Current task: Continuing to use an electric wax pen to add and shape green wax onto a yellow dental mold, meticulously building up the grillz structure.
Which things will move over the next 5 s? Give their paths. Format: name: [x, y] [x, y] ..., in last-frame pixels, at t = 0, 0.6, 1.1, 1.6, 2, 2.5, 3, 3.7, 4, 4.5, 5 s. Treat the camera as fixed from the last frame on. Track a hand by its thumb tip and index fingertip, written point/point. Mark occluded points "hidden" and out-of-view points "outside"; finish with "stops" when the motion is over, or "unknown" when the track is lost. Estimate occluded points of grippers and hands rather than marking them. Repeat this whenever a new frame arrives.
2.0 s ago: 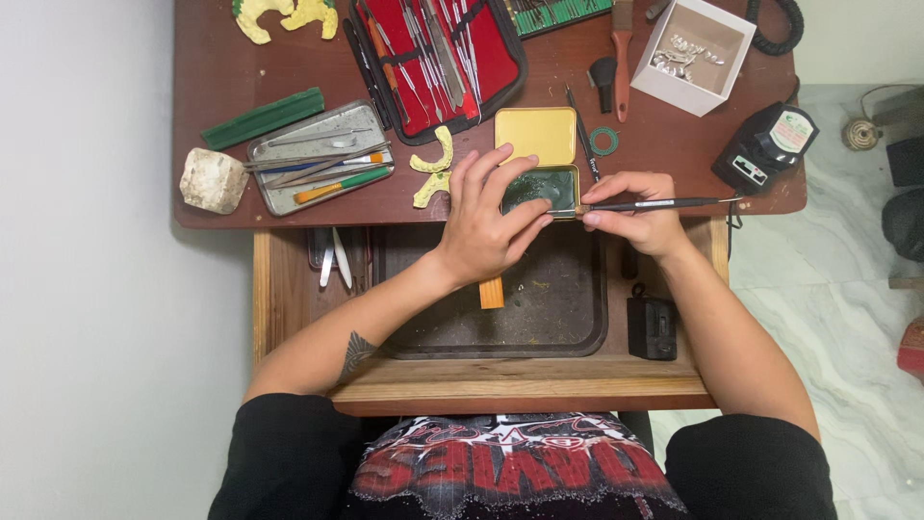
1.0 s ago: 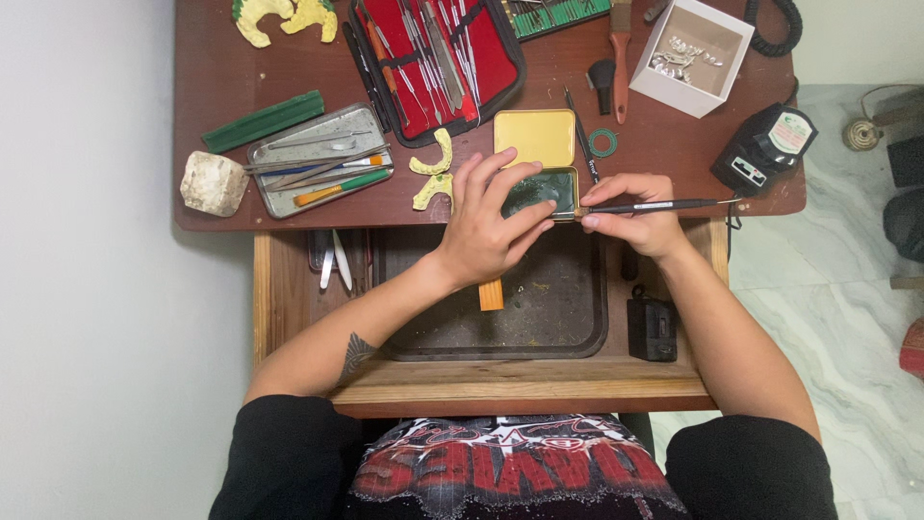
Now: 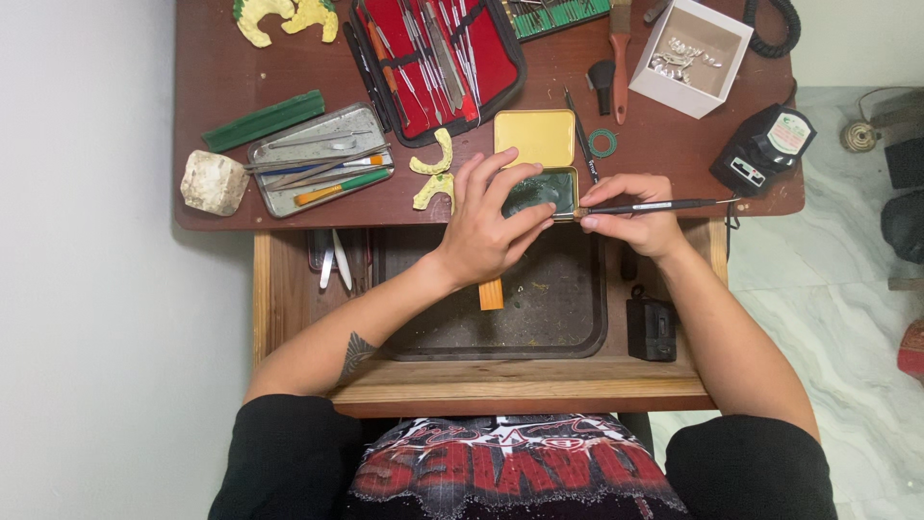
black electric wax pen: [645, 207] [645, 207] [645, 207] [643, 206] [636, 239] [634, 238] [633, 238] stops
right hand: [583, 222]/[587, 201] [582, 222]/[586, 202] [581, 222]/[586, 203] [591, 246]/[602, 245] [733, 176]/[758, 194] [718, 160]/[747, 163] [720, 158]/[742, 161] [592, 234]/[592, 222] [603, 234]/[606, 223] stops

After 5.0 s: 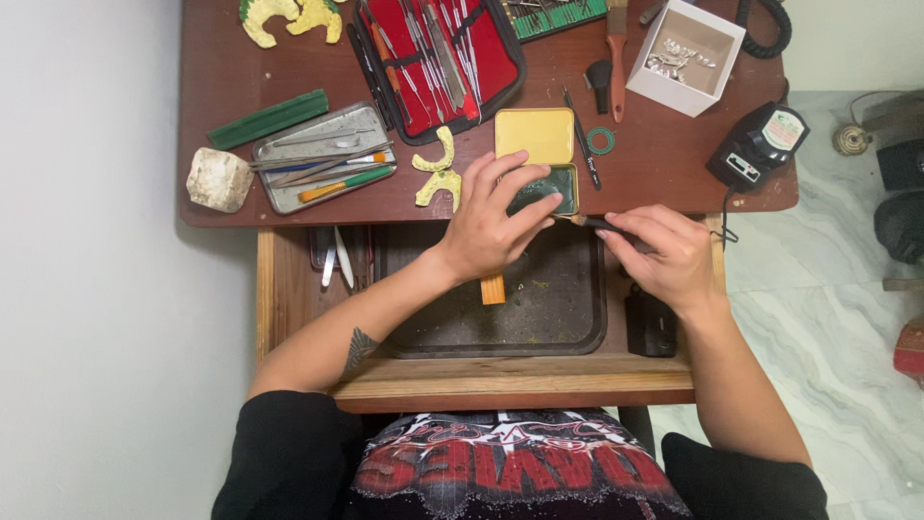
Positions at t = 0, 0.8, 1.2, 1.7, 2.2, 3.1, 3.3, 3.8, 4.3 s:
black electric wax pen: [625, 234] [620, 238] [604, 251] [608, 253] [605, 253] [610, 254] stops
left hand: [554, 217]/[554, 203] [545, 225]/[541, 210] [519, 244]/[513, 237] [519, 247]/[513, 238] [521, 250]/[520, 240] [523, 255]/[522, 253] stops
right hand: [605, 228]/[607, 223] [595, 234]/[598, 229] [581, 246]/[583, 243] [582, 249]/[582, 245] [578, 252]/[578, 244] [576, 256]/[563, 243] [580, 252]/[562, 244] [576, 255]/[552, 239] [574, 258]/[557, 245]

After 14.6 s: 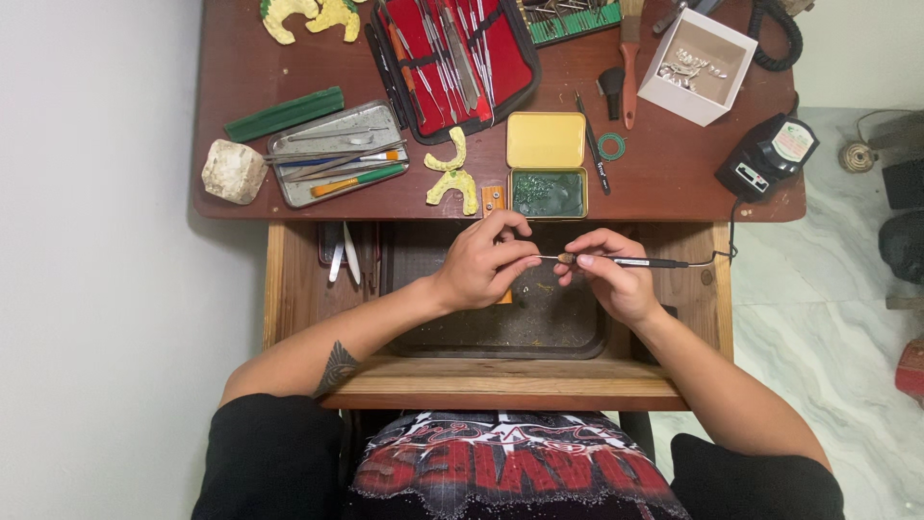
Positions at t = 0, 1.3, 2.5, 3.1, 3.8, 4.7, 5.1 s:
right hand: [582, 259]/[570, 248] [582, 260]/[570, 248] [581, 260]/[569, 249] [566, 279]/[557, 287] [584, 382]/[577, 364] [721, 174]/[773, 195] [724, 172]/[768, 194]

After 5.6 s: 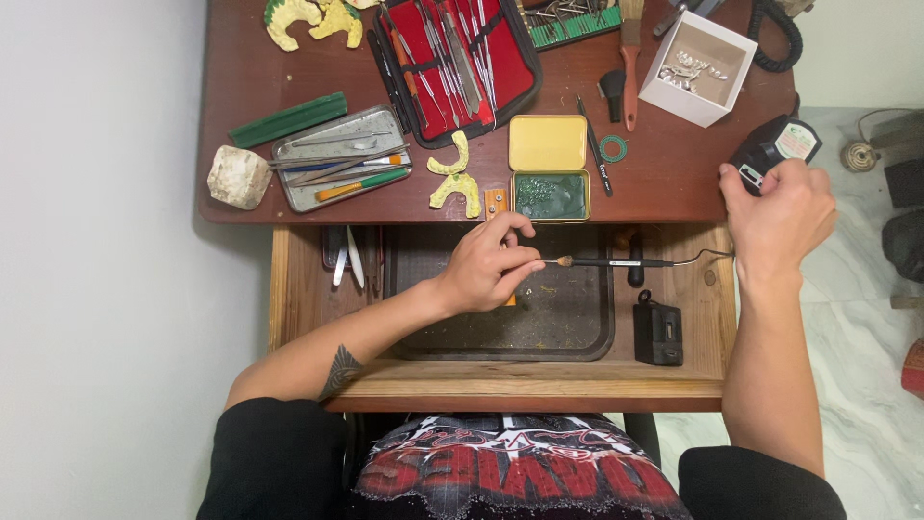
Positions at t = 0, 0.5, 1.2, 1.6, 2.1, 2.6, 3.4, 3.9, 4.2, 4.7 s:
right hand: [731, 171]/[768, 193] [703, 186]/[739, 222] [568, 302]/[544, 287] [574, 266]/[559, 252] [575, 266]/[565, 253] stops

